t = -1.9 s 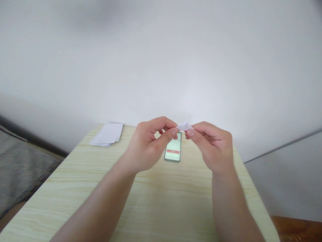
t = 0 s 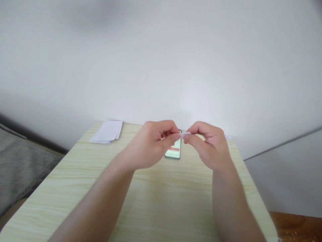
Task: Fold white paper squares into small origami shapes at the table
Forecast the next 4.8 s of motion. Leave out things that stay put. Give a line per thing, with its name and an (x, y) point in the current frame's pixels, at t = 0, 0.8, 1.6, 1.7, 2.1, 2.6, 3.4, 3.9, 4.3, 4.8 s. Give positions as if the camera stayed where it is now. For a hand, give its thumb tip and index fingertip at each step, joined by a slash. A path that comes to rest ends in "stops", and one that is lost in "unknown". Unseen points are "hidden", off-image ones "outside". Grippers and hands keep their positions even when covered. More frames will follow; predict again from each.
small white origami boat: (184, 134) (182, 129) (179, 127) (179, 127) (179, 128) (180, 130) stops
left hand: (181, 135)/(176, 144) (180, 130)/(182, 130) (178, 130)/(179, 128) (178, 131)/(179, 128) (178, 131)/(179, 128) (178, 129)/(181, 127) (171, 126)/(179, 127) (176, 128)/(180, 129) (177, 131)/(178, 132) (177, 130)/(178, 132)
right hand: (186, 134)/(187, 141) (187, 126)/(187, 126) (180, 133)/(180, 126) (180, 133)/(180, 126) (180, 132)/(179, 126) (182, 131)/(180, 124) (184, 130)/(185, 127) (183, 130)/(187, 129) (180, 129)/(184, 128) (180, 131)/(181, 130)

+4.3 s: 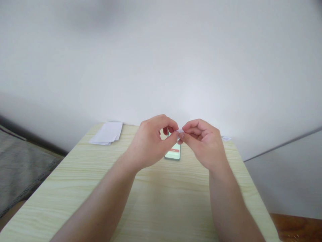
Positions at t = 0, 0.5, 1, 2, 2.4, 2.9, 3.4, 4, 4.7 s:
left hand: (178, 133)/(179, 135) (177, 133)/(178, 135) (175, 135)/(177, 137) (174, 135)/(179, 139) (175, 134)/(180, 138) (175, 133)/(179, 137) (174, 127)/(176, 127) (174, 127)/(176, 127) (176, 127)/(176, 126)
right hand: (180, 132)/(184, 131) (180, 133)/(181, 133) (182, 136)/(180, 135) (183, 136)/(180, 135) (182, 135)/(182, 134) (184, 134)/(182, 133) (191, 126)/(191, 126) (180, 138)/(180, 134) (182, 136)/(181, 133)

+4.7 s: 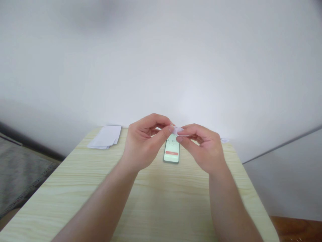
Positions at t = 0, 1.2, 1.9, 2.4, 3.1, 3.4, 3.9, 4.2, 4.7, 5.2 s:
left hand: (173, 129)/(173, 128) (177, 135)/(177, 137) (177, 133)/(175, 137) (178, 133)/(176, 138) (176, 131)/(176, 134) (175, 132)/(174, 135) (172, 131)/(172, 129) (170, 127)/(170, 126) (171, 129)/(173, 129) (172, 133)/(173, 134)
right hand: (179, 138)/(178, 135) (180, 136)/(180, 135) (179, 136)/(178, 140) (180, 137)/(179, 139) (182, 134)/(182, 136) (181, 136)/(181, 137) (183, 134)/(183, 138) (184, 133)/(184, 131) (187, 131)/(188, 130) (189, 133)/(187, 132)

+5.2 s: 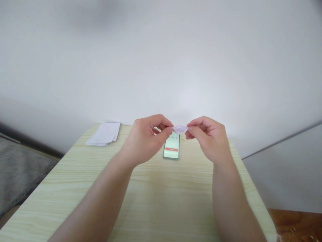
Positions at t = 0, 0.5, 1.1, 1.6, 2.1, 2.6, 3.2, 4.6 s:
small white origami boat: (180, 128) (192, 142) (226, 140) stops
small white paper square: hidden hidden hidden hidden hidden (103, 141) (171, 165) (170, 169)
left hand: (172, 129)/(174, 130) (177, 142)/(178, 143) (178, 143)/(176, 145) (121, 144)/(122, 138) (109, 146)/(108, 139) (106, 143)/(108, 140) (167, 171)/(169, 172) (168, 168)/(169, 169)
right hand: (190, 129)/(188, 128) (201, 140)/(199, 141) (228, 138)/(229, 138) (221, 145)/(219, 143) (178, 175)/(177, 173) (178, 175)/(176, 173) (170, 182)/(175, 160) (171, 171)/(174, 159)

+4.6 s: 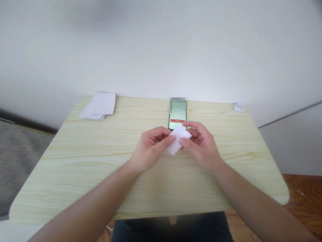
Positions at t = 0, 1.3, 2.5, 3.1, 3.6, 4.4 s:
small white paper square: (178, 140) (177, 145) (173, 133) (175, 140) (176, 139) (177, 138)
left hand: (176, 139)/(177, 140) (175, 140)/(175, 141) (169, 133)/(165, 138) (172, 137)/(169, 140) (175, 137)/(176, 132) (175, 142)/(179, 132)
right hand: (181, 141)/(183, 129) (182, 136)/(182, 141) (182, 135)/(180, 143) (181, 137)/(181, 137) (181, 136)/(182, 133) (185, 132)/(183, 134)

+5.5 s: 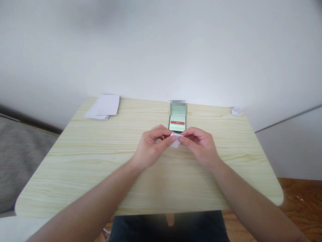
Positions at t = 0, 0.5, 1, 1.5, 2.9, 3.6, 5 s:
left hand: (176, 139)/(178, 137) (176, 139)/(177, 138) (176, 139)/(177, 138) (176, 139)/(176, 140) (175, 137)/(171, 144) stops
right hand: (180, 139)/(181, 138) (181, 139)/(181, 138) (180, 140)/(181, 138) (179, 140)/(181, 140) (182, 137)/(183, 138) (182, 135)/(183, 133) (182, 138)/(185, 132)

